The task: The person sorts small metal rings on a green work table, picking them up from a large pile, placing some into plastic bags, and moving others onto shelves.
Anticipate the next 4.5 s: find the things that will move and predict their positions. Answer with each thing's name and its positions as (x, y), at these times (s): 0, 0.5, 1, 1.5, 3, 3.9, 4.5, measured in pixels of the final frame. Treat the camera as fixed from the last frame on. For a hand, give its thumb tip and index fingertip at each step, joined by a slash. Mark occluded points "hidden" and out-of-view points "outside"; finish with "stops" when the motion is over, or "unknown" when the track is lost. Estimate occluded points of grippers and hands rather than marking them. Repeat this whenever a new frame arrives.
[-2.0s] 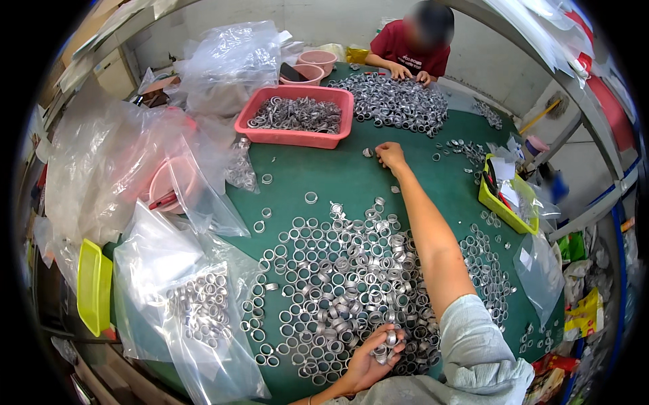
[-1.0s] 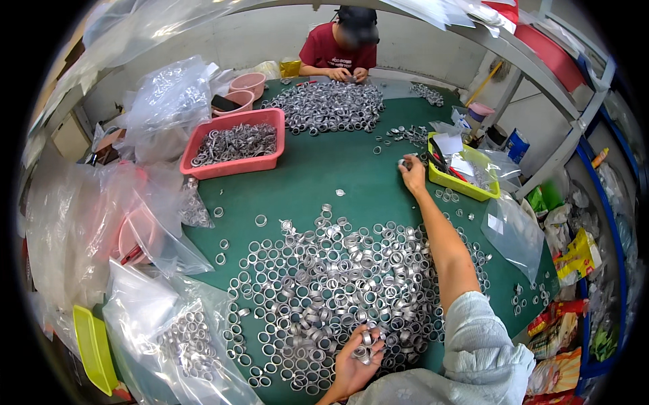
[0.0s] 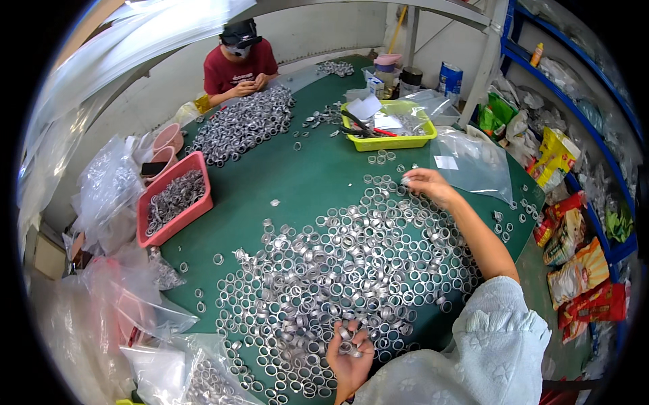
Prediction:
handful of metal rings: (350, 341) (347, 342) (359, 336) (390, 354) outside (314, 403) (311, 402)
silver metal ring: (406, 181) (421, 152) (425, 159) (425, 159) (420, 154) (430, 181) (432, 195)
left hand: (334, 335)/(335, 326) (334, 335)/(330, 325) (346, 330)/(348, 315) (378, 342)/(384, 324) (317, 399)/(309, 395) (308, 392)/(299, 388) (305, 391)/(297, 387)
right hand: (409, 183)/(405, 178) (421, 154)/(426, 147) (402, 255)/(396, 246) (400, 344)/(391, 328) (418, 157)/(426, 151) (430, 175)/(416, 180) (422, 203)/(421, 188)

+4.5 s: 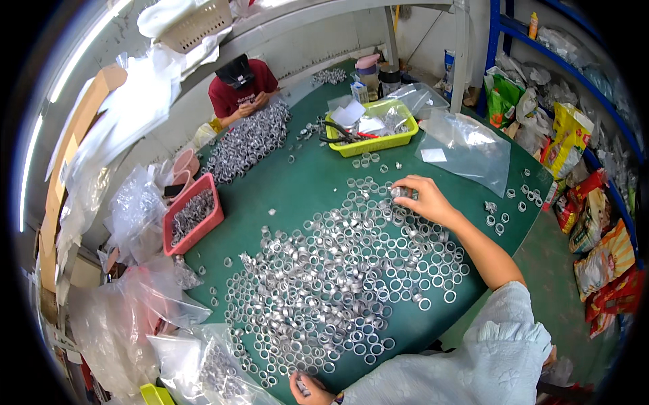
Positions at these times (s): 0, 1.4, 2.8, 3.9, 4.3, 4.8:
handful of metal rings: (303, 387) outside (291, 326) (291, 340) (296, 340) (304, 343)
left hand: (298, 376)/(292, 372) outside (277, 318)/(281, 308) (279, 329)/(286, 322) (285, 329)/(293, 322) (293, 331)/(303, 323)

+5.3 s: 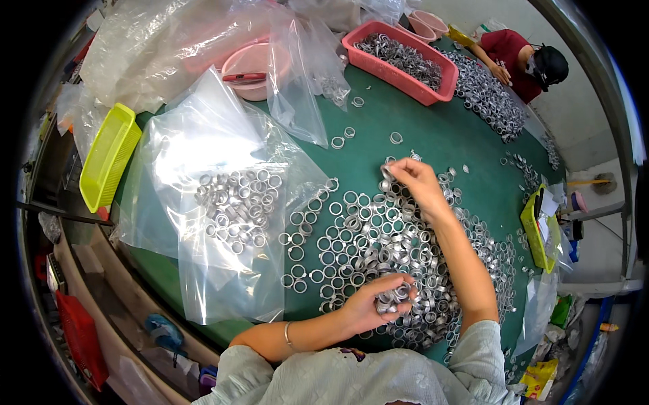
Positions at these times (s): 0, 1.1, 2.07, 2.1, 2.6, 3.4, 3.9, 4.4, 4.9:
handful of metal rings: (392, 298) (388, 287) (390, 296) (388, 294) (370, 284) (376, 282) (373, 282) (375, 285) (386, 289)
silver metal ring: hidden hidden hidden hidden (537, 272) (539, 262) (554, 273) (544, 267) (525, 270)
left hand: (396, 279)/(410, 281) (386, 265)/(400, 264) (384, 275)/(398, 274) (381, 275)/(395, 273) (369, 260)/(381, 260) (370, 260)/(381, 260) (372, 260)/(382, 260) (372, 261)/(385, 263) (388, 270)/(398, 270)
right hand: (393, 169)/(389, 172) (401, 196)/(400, 188) (385, 226)/(384, 207) (379, 231)/(378, 212) (478, 242)/(481, 233) (526, 263)/(534, 256) (535, 274)/(543, 259) (537, 268)/(529, 258) (527, 273)/(530, 273)

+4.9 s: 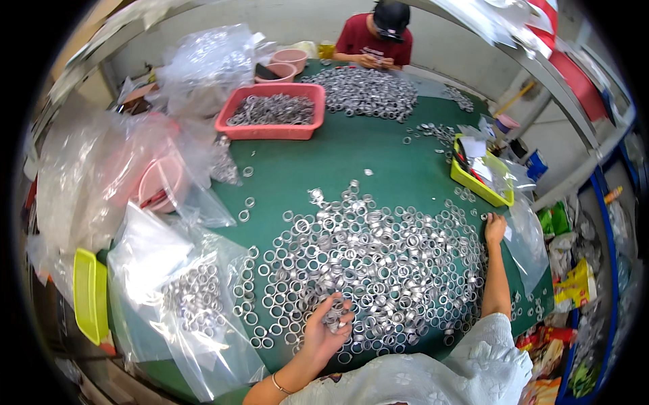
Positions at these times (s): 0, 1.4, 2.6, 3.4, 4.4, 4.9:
handful of metal rings: (335, 315) (343, 321) (351, 323) (346, 327) (258, 400) (221, 377)
left hand: (328, 299)/(337, 295) (337, 304)/(349, 298) (346, 308)/(357, 296) (331, 311)/(344, 298) (242, 392)/(237, 381) (204, 361)/(202, 348)
right hand: (491, 217)/(495, 214) (295, 251)/(291, 239) (319, 260)/(313, 249) (358, 338)/(352, 319) (259, 358)/(259, 357) (256, 348)/(260, 350)

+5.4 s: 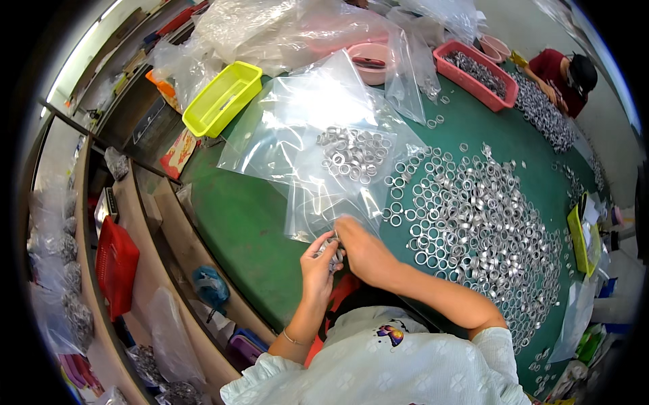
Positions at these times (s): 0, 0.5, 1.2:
handful of metal rings: (331, 254) (345, 252) (340, 267)
left hand: (335, 242)/(333, 232) (354, 244)/(353, 234) (348, 259)/(348, 248)
right hand: (350, 247)/(340, 225) (342, 168)/(342, 152) (385, 211)/(372, 201)

